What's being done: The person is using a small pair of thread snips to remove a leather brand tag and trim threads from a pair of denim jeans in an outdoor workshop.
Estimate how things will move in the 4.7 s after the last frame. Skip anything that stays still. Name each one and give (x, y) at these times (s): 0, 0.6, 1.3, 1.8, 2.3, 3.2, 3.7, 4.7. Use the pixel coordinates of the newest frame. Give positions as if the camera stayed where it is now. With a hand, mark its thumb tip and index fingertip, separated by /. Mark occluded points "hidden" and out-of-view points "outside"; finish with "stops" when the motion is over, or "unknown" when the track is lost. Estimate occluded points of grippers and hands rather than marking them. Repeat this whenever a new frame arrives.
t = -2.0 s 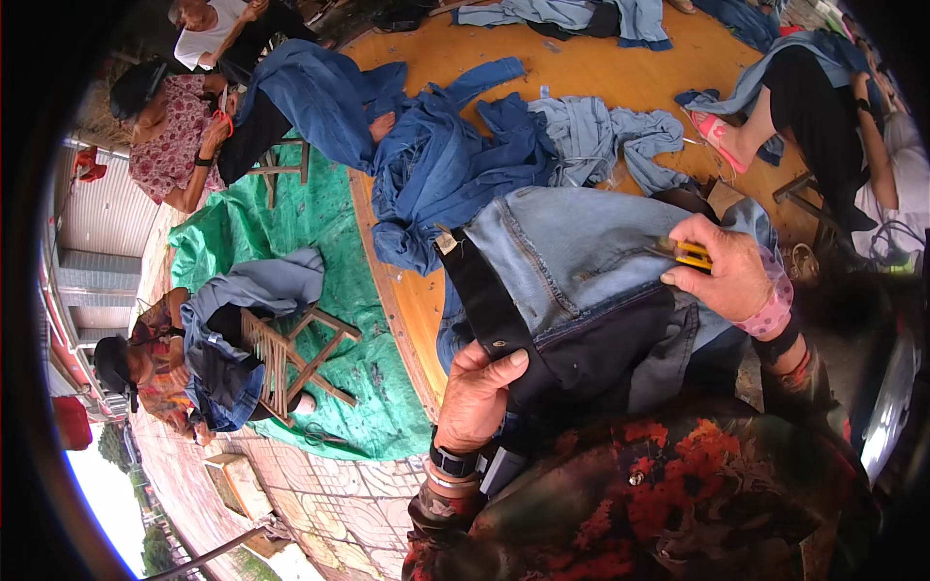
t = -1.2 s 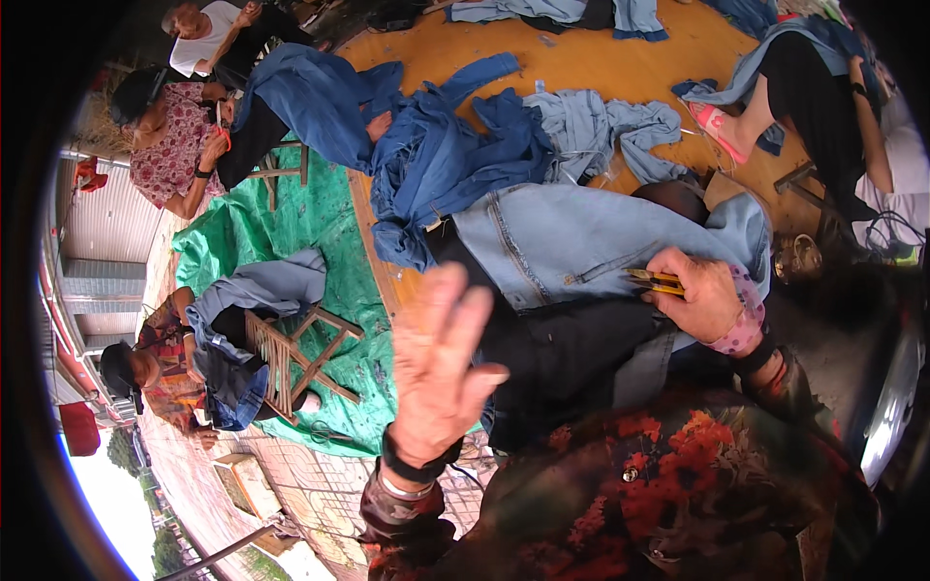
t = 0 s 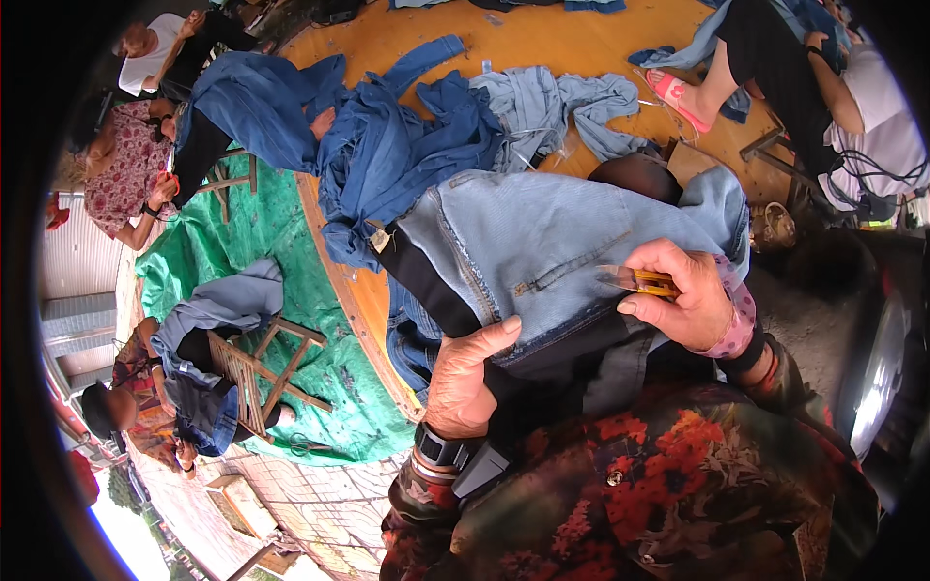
light blue jeans with black waistband: (555, 261) (525, 259) (519, 262) (520, 260) (521, 258) (534, 277) (520, 283) (485, 285)
yellow thread snips: (639, 282) (555, 311) (547, 321) (549, 321) (566, 296) (658, 259) (662, 258) (489, 366)
left hand: (512, 324)/(512, 310) (504, 333)/(465, 287) (506, 345)/(462, 292) unknown
right hand: (625, 306)/(637, 272) (554, 339)/(557, 294) (554, 341)/(559, 309) (547, 337)/(554, 309) (557, 312)/(563, 292) (640, 281)/(650, 240) (638, 277)/(647, 240) (495, 390)/(490, 350)

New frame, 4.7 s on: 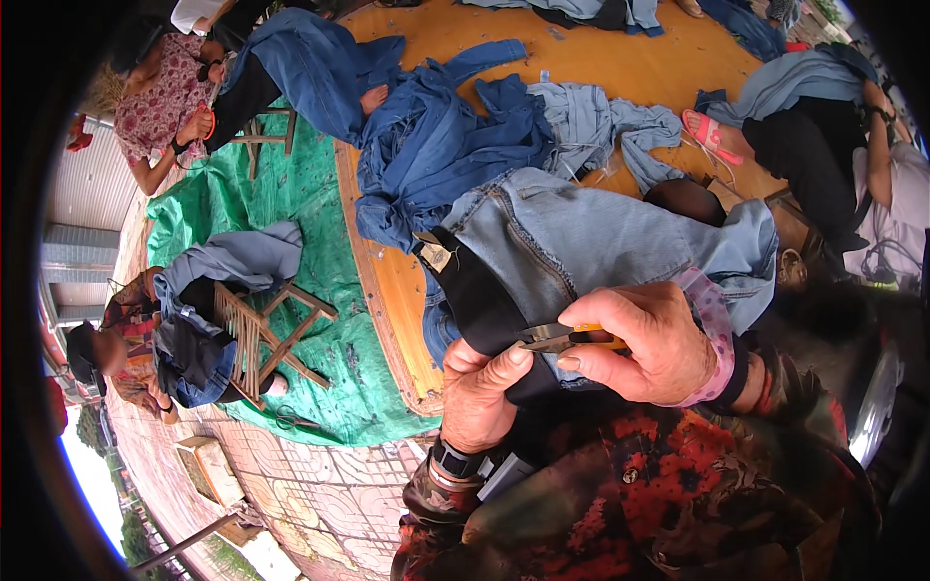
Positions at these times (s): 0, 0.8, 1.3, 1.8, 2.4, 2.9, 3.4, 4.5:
yellow thread snips: (571, 338) (577, 331) (635, 303) (588, 348) (585, 348) (583, 351) (595, 329) (572, 344)
right hand: (571, 363)/(576, 321) (571, 354)/(576, 323) (619, 340)/(625, 281) (587, 371)/(592, 332) (588, 366)/(590, 333) (586, 375)/(589, 348) (589, 357)/(593, 318) (572, 371)/(575, 333)

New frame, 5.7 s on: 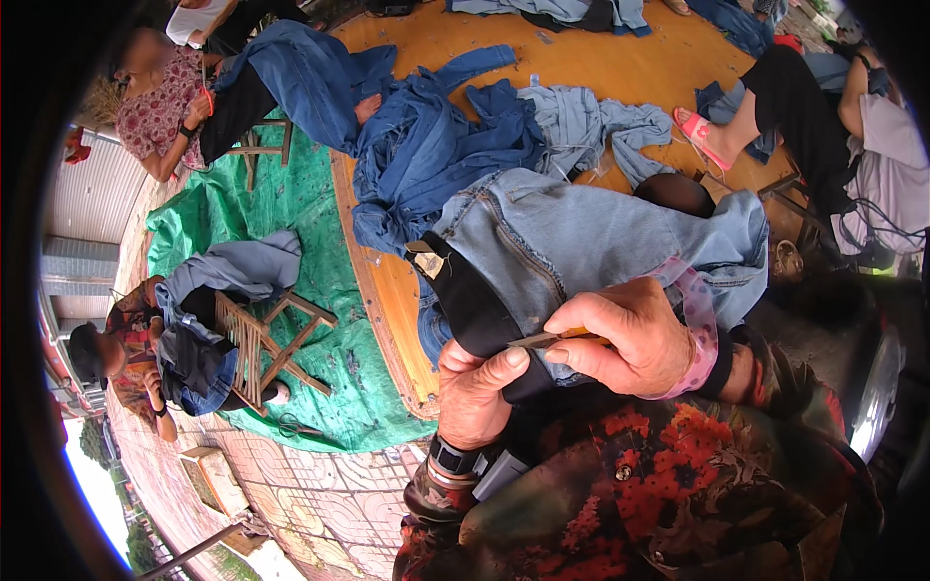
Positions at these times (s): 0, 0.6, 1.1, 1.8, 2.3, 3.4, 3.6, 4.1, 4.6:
light blue jeans with black waistband: (567, 261) (583, 272) (660, 264) (746, 290) (750, 289) (663, 262) (667, 266) (677, 272) (678, 275)
yellow thread snips: (559, 340) (642, 209) (685, 201) (695, 237) hidden (696, 255) (703, 255) (698, 246) (693, 242)
left hand: (523, 359)/(511, 321) (411, 332)/(415, 331) (537, 202)/(534, 211) (687, 128)/(673, 138) (648, 106)/(639, 118) (531, 55)/(530, 68) (539, 54)/(538, 66) (578, 58)/(573, 69) (588, 66)/(585, 75)
right hand: (558, 356)/(567, 331) (628, 238)/(644, 205) (680, 217)/(698, 200) (694, 247)/(703, 238) (670, 243)/(678, 239) (691, 264)/(702, 262) (697, 263)/(708, 260) (694, 256)/(704, 254) (690, 253)/(699, 251)

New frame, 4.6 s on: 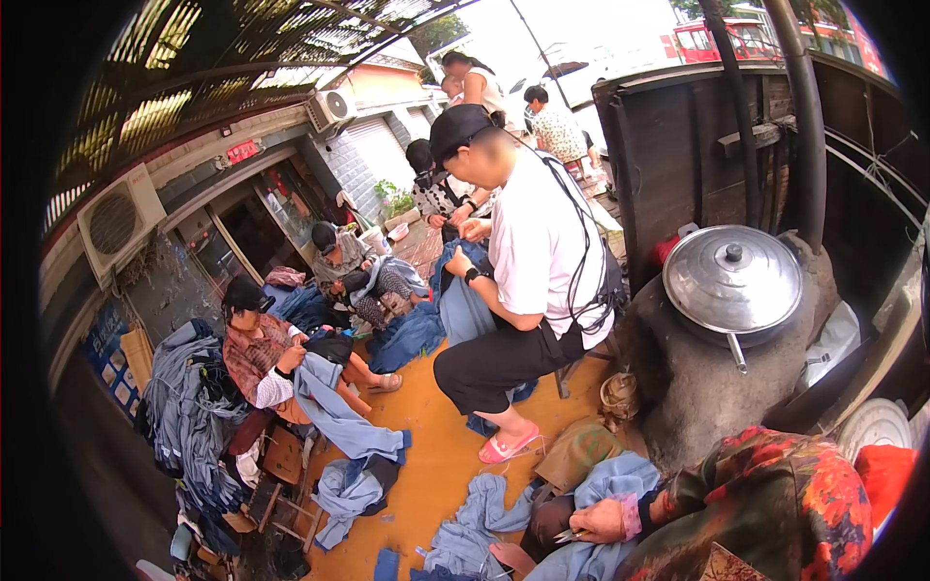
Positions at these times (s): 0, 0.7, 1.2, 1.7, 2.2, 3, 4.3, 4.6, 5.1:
light blue jeans with black waistband: (589, 559) (585, 560) (576, 568) (561, 578) outside outside outside outside outside
yellow thread snips: (571, 535) (570, 534) (570, 538) (580, 545) (534, 531) (577, 526) (592, 530) (592, 531) (581, 530)
left hand: (421, 580)/(426, 580) outside outside outside outside outside outside outside outside
right hand: (579, 539)/(579, 529) (578, 539)/(578, 530) (576, 550)/(576, 537) (578, 556)/(575, 547) (539, 540)/(540, 530) (574, 536)/(566, 529) (595, 538)/(589, 532) (594, 539)/(589, 532) (584, 537)/(576, 535)

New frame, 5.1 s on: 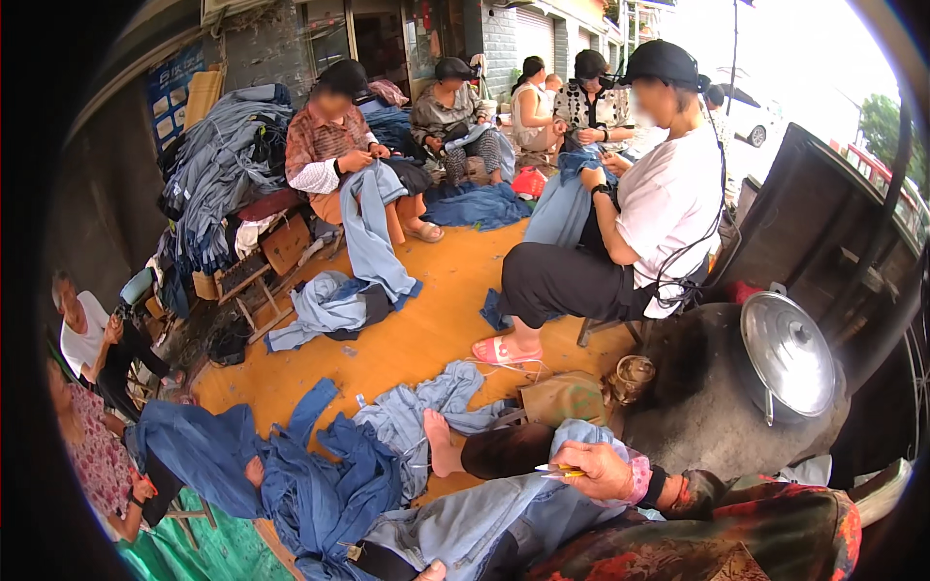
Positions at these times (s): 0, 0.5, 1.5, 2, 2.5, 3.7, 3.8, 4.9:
light blue jeans with black waistband: (494, 523) (463, 534) (451, 542) stops
yellow thread snips: (562, 471) (550, 452) (493, 557) (487, 562) (484, 564) (493, 556) (493, 556) (493, 570)
left hand: (444, 578)/(437, 564) (430, 561)/(406, 535) (454, 575)/(425, 547) (451, 576)/(421, 551) (455, 576)/(427, 554) (461, 578)/(435, 555) unknown
right hand: (560, 480)/(556, 473) (542, 473)/(540, 450) (505, 571)/(493, 551) (502, 571)/(493, 552) (501, 571)/(494, 555) (502, 572)/(494, 553) (503, 572)/(495, 553) outside/(494, 562)

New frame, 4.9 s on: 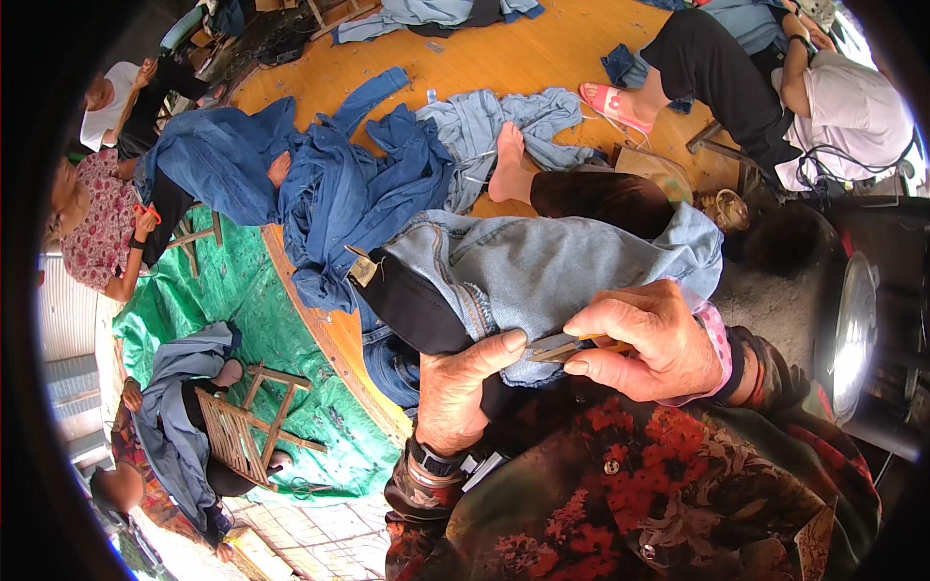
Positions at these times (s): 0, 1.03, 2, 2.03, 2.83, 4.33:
light blue jeans with black waistband: (530, 283) (524, 301) (526, 304) (527, 299) (685, 137) (608, 173)
yellow thread snips: (571, 346) (619, 298) (660, 284) (662, 280) (784, 197) (698, 165)
left hand: (518, 343)/(492, 289) (482, 374)/(468, 319) (424, 362)/(420, 331) (425, 350)/(421, 322) (489, 6)/outside (303, 136)/(325, 126)
right hand: (575, 371)/(583, 334) (614, 329)/(623, 288) (655, 305)/(654, 278) (655, 297)/(655, 272) (775, 200)/(788, 194) (694, 179)/(707, 163)

